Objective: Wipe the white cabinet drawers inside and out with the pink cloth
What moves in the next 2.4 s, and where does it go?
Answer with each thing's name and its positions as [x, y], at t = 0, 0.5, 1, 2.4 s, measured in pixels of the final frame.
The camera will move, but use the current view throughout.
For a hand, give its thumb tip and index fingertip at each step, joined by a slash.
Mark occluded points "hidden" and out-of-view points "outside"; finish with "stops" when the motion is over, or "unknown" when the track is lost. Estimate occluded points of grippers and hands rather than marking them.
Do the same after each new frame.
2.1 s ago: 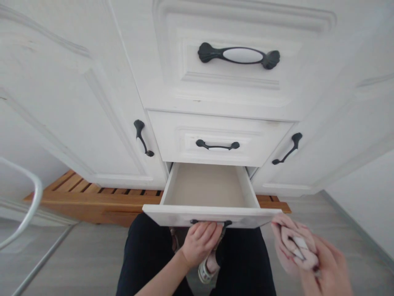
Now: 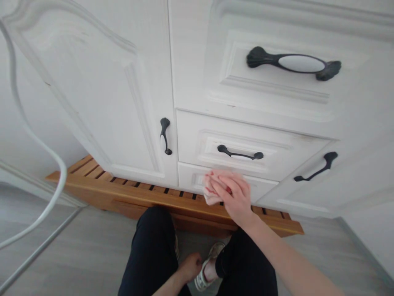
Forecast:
pink cloth: [217, 187] [185, 186] [207, 195] [222, 241]
left hand: [199, 267]/[201, 265] [197, 266]/[201, 264] [196, 268]/[200, 265] [224, 257]/[218, 236]
right hand: [220, 190]/[212, 184] [187, 189]/[174, 185] [207, 194]/[208, 189] [223, 264]/[225, 239]

